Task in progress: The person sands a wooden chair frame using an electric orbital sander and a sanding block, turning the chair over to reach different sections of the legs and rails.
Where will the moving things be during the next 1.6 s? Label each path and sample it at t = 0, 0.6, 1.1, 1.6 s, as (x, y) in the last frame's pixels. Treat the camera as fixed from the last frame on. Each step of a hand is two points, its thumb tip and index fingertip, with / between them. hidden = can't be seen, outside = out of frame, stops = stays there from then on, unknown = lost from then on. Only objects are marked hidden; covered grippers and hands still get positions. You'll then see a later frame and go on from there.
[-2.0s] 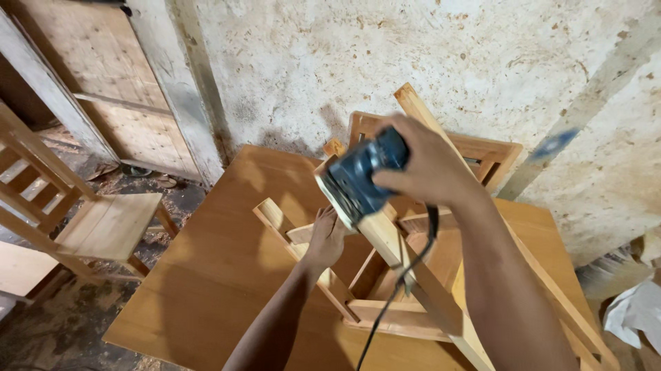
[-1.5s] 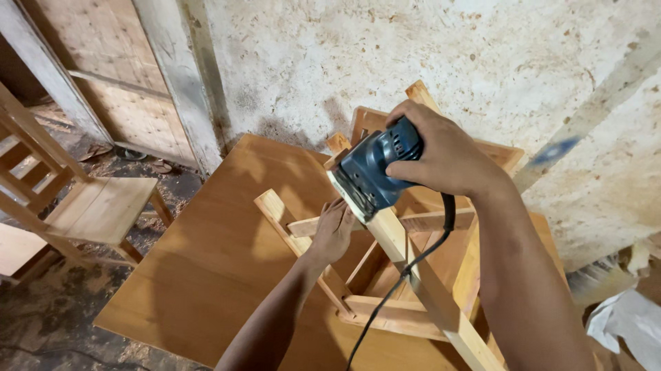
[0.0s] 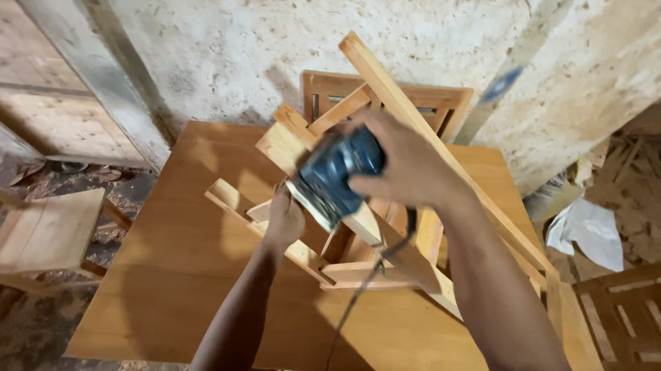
blue electric orbital sander: (336, 177) (439, 256) (454, 259) (529, 335)
left hand: (299, 186)/(313, 179) (291, 187)/(293, 179) (319, 209)/(316, 193) (342, 197)/(323, 210)
right hand: (355, 186)/(348, 137) (449, 267)/(457, 226) (467, 276)/(479, 235) (544, 342)/(558, 321)

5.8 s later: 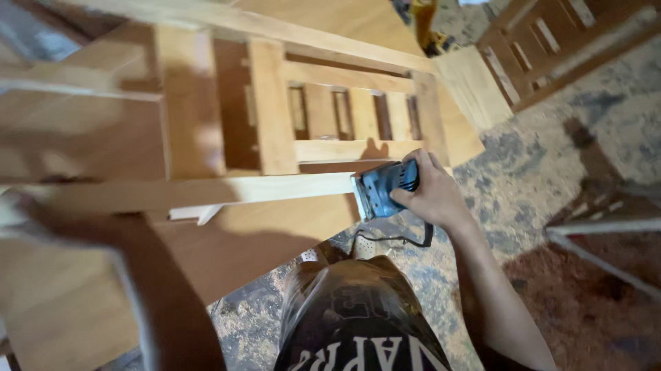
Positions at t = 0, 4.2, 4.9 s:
blue electric orbital sander: (384, 190) (437, 151) (418, 152)
right hand: (396, 194)/(409, 162) (449, 147)/(466, 129) (429, 150)/(444, 127)

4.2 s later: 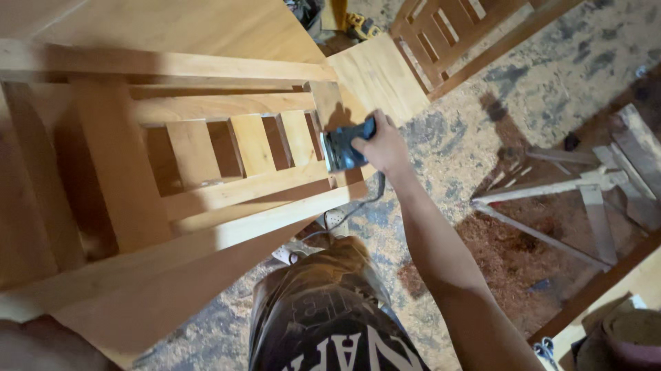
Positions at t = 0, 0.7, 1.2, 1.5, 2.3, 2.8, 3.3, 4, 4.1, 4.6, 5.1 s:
blue electric orbital sander: (346, 146) (325, 152) (327, 144) (334, 150) (337, 154) (320, 106) (319, 94) (312, 88) (310, 88) (330, 131) (325, 118)
right hand: (355, 140)/(369, 117) (334, 149)/(345, 121) (336, 143)/(349, 116) (342, 147)/(354, 121) (345, 151)/(358, 125) (327, 100)/(343, 78) (327, 85)/(341, 59) (316, 77)/(332, 50) (315, 78)/(331, 50) (339, 129)/(351, 103) (332, 115)/(345, 88)

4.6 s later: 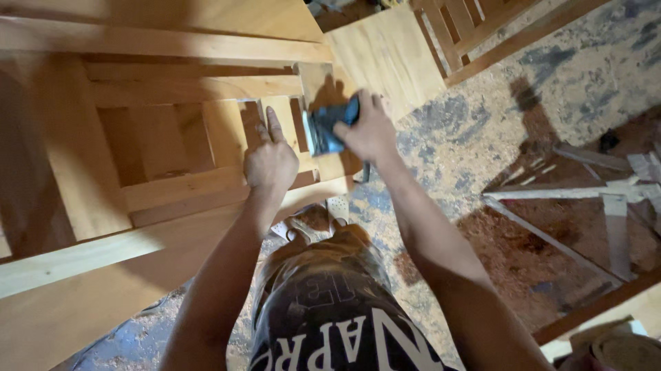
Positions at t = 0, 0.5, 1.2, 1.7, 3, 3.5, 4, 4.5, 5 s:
blue electric orbital sander: (328, 129) (324, 115) (297, 87) (285, 163) (295, 150) (296, 151) (282, 99) (269, 84) (284, 77)
left hand: (282, 148)/(264, 109) (279, 147)/(261, 109) (245, 173)/(216, 140) (253, 193)/(216, 143) (254, 187)/(217, 138) (256, 187)/(219, 138) (257, 187)/(222, 139) (265, 184)/(231, 140) (207, 171)/(151, 139)
right hand: (339, 129)/(355, 100) (332, 113)/(350, 84) (302, 78)/(321, 50) (294, 161)/(306, 127) (307, 149)/(320, 118) (309, 153)/(323, 122) (289, 92)/(307, 62) (273, 73)/(293, 34) (289, 63)/(308, 36)

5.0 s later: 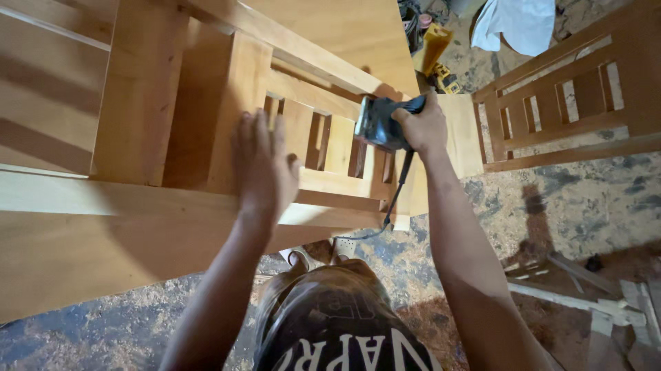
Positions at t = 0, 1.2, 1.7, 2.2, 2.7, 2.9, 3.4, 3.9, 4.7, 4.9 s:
blue electric orbital sander: (383, 122) (333, 103) (407, 137) (366, 112) (346, 171) (353, 147) (351, 130) (321, 168) (305, 146) (311, 134)
left hand: (296, 163)/(276, 117) (255, 155)/(228, 109) (250, 153)/(225, 108) (263, 149)/(235, 103) (262, 150)/(234, 100) (265, 150)/(240, 100) (261, 149)/(236, 104) (259, 142)/(228, 105) (251, 135)/(223, 105) (248, 132)/(224, 105)
right hand: (396, 114)/(418, 102) (345, 96)/(372, 75) (417, 130)/(439, 125) (378, 106)/(404, 95) (359, 173)/(383, 150) (366, 145)/(390, 127) (362, 125)/(389, 106) (331, 167)/(359, 144) (316, 143)/(344, 113) (323, 131)/(352, 105)

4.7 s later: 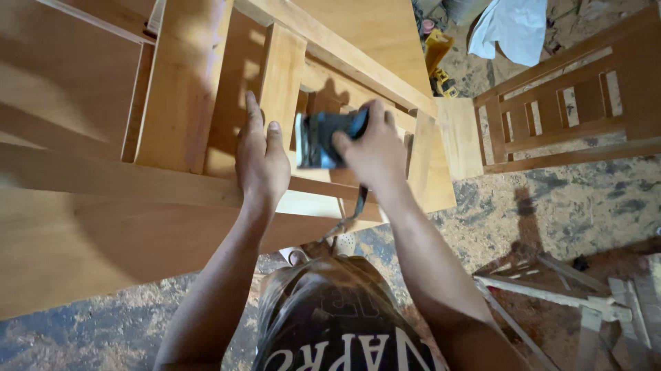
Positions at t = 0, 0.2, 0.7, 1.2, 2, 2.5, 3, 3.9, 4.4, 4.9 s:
blue electric orbital sander: (325, 139) (333, 128) (328, 126) (343, 97) (385, 121) (341, 104) (293, 146) (304, 63) (284, 108) (272, 150)
left hand: (273, 124)/(246, 91) (269, 120)/(246, 91) (270, 115)/(250, 90) (273, 115)/(252, 87) (275, 116)/(254, 87) (285, 144)/(255, 108) (260, 196)/(248, 175) (273, 197)/(264, 171) (275, 195)/(269, 174) (260, 193)/(262, 173)
right hand: (338, 137)/(367, 109) (346, 125)/(376, 102) (344, 120)/(376, 97) (355, 86)/(383, 72) (395, 111)/(420, 103) (353, 92)/(379, 82) (302, 140)/(334, 116) (315, 38)/(343, 35) (298, 96)/(332, 82) (285, 138)/(323, 128)

